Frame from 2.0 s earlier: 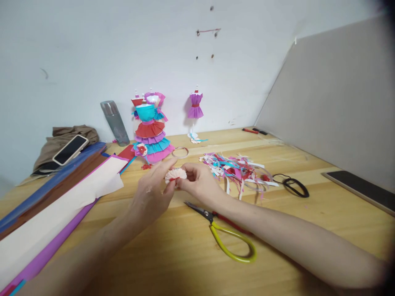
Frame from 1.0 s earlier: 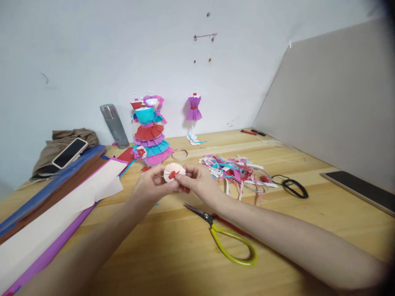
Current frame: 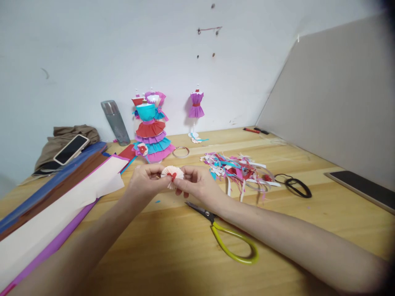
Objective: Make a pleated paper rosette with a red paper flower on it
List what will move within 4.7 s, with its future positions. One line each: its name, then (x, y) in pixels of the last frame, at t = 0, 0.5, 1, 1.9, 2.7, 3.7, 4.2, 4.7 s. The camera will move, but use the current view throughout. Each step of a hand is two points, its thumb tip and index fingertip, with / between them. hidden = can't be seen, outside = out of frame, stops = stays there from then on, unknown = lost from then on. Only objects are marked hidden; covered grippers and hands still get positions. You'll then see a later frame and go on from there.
white pleated paper rosette with red center: (172, 176) (174, 179) (174, 179) (174, 177) (180, 168) (175, 174) stops
left hand: (173, 177)/(174, 178) (176, 182)/(174, 184) (177, 183)/(175, 187) (177, 182)/(176, 171) (177, 172)/(174, 163) (184, 176)/(176, 174) (183, 179)/(176, 175) (182, 177)/(180, 172)
right hand: (170, 182)/(174, 184) (177, 175)/(179, 177) (174, 176)/(175, 173) (173, 180)/(178, 179) (179, 168)/(183, 166) (175, 174)/(179, 173) (174, 173)/(179, 175) (176, 170)/(182, 174)

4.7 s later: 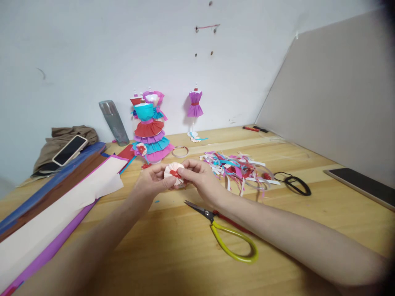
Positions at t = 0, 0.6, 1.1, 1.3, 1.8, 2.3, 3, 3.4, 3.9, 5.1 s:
left hand: (180, 177)/(179, 171) (180, 181)/(177, 176) (178, 173)/(178, 179) (176, 172)/(175, 176) (177, 173)/(176, 178) (175, 173)/(175, 177) (176, 172)/(174, 178) (177, 171)/(174, 178) (175, 169)/(175, 174) (178, 174)/(179, 178)
right hand: (175, 169)/(180, 174) (175, 170)/(181, 175) (176, 167)/(180, 174) (180, 164)/(182, 167) (175, 172)/(178, 176) (179, 171)/(178, 168) (179, 177)/(176, 176) (180, 175)/(176, 179) (181, 171)/(177, 171) (180, 171)/(187, 176)

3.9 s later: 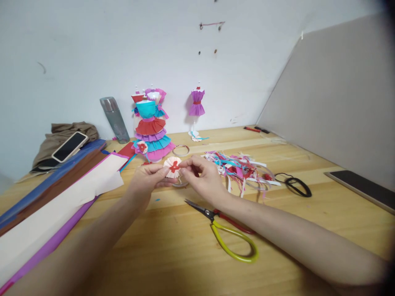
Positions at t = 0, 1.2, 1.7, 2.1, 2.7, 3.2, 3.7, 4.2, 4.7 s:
white pleated paper rosette with red center: (173, 167) (177, 173) (169, 166) (151, 153) (148, 155) (168, 194) (171, 207) stops
small red paper flower: (147, 164) (147, 164) (147, 164) (147, 164) (149, 180) (179, 169) (176, 178) (172, 181) (171, 183)
left hand: (176, 167)/(176, 173) (179, 172)/(180, 177) (172, 167)/(169, 171) (152, 153)/(149, 159) (153, 157)/(148, 162) (172, 191)/(168, 200) (165, 208)/(165, 198) (174, 183)/(168, 188) (174, 182)/(170, 186)
right hand: (182, 169)/(178, 170) (181, 169)/(188, 175) (183, 166)/(190, 174) (159, 182)/(158, 184) (155, 179)/(152, 180) (178, 172)/(178, 167) (176, 185)/(174, 175) (172, 186)/(170, 174) (171, 188)/(169, 177)

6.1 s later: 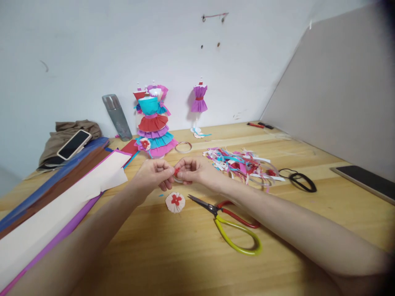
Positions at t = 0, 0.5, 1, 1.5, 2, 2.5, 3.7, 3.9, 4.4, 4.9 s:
small red paper flower: (175, 173) (176, 168) (177, 169) (177, 169) (176, 171) (175, 170) (175, 198) (177, 200) (175, 194) (175, 197)
left hand: (179, 171)/(172, 177) (186, 173)/(176, 180) (179, 171)/(173, 174) (177, 167)/(173, 172) (180, 165)/(172, 175) (177, 168)/(171, 175) (175, 203)/(170, 206) (175, 205)/(171, 209) (174, 198)/(167, 201) (175, 192)/(165, 198)
right hand: (175, 176)/(176, 173) (175, 166)/(179, 170) (176, 164)/(182, 173) (174, 174)/(177, 173) (177, 175)/(179, 175) (179, 165)/(180, 174) (181, 198)/(183, 202) (183, 198)/(184, 201) (181, 194)/(188, 196) (181, 198)/(184, 200)

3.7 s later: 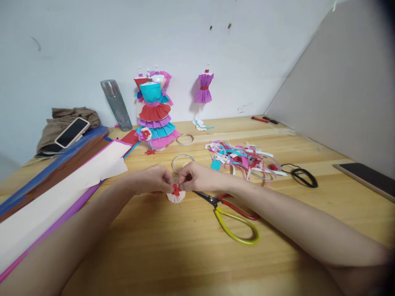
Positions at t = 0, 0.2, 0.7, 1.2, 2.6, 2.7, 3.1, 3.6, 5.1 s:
small red paper flower: (176, 188) (178, 190) (176, 184) (176, 188) (172, 179) (173, 179) (175, 187) (175, 189) (177, 191)
left hand: (175, 194)/(170, 196) (175, 196)/(171, 200) (175, 189)/(167, 191) (175, 182)/(165, 188) (173, 181)/(164, 183) (173, 183)/(164, 184) (172, 188)/(165, 190) (174, 188)/(163, 193) (174, 195)/(164, 194)
right hand: (182, 189)/(183, 192) (184, 189)/(184, 192) (181, 185)/(188, 187) (181, 189)/(184, 191) (171, 175)/(181, 183) (172, 168)/(181, 181) (176, 182)/(181, 184) (179, 188)/(181, 190) (183, 187)/(185, 191)

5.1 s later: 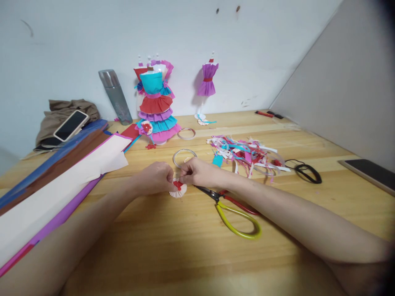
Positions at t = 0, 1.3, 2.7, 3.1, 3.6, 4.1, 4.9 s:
left hand: (175, 190)/(165, 188) (168, 186)/(165, 187) (177, 190)/(169, 189) (170, 188)/(167, 188) (171, 186)/(167, 188) (177, 187)/(165, 186) (177, 188)/(166, 187)

